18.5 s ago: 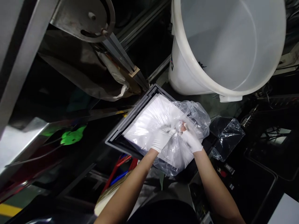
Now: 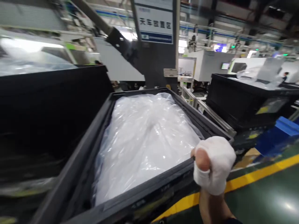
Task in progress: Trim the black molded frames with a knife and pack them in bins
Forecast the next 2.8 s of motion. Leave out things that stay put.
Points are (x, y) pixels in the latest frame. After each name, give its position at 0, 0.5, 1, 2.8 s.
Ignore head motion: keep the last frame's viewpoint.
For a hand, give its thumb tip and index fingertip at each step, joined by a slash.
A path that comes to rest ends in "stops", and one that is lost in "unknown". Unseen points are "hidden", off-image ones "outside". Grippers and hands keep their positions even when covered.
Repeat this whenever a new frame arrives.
black bin with bagged white packing: (143, 156) (156, 122) (145, 118) (165, 124)
clear plastic bag with white contents: (146, 142) (156, 106) (152, 105) (155, 105)

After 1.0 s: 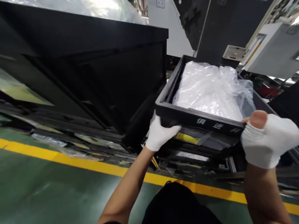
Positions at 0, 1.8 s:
black bin with bagged white packing: (215, 112) (221, 122)
right hand: (253, 118)/(246, 133) (260, 116)/(259, 125)

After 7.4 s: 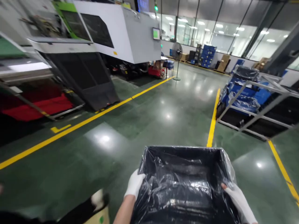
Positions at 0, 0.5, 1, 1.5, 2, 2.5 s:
empty black bin with plastic liner: (185, 190) (171, 116) (150, 89) (136, 75) (122, 66) (107, 60)
left hand: (144, 174)/(145, 170) (146, 113)/(146, 113) (130, 92)/(130, 93) (120, 73)/(120, 74) (107, 65)/(107, 66) (91, 59)/(92, 60)

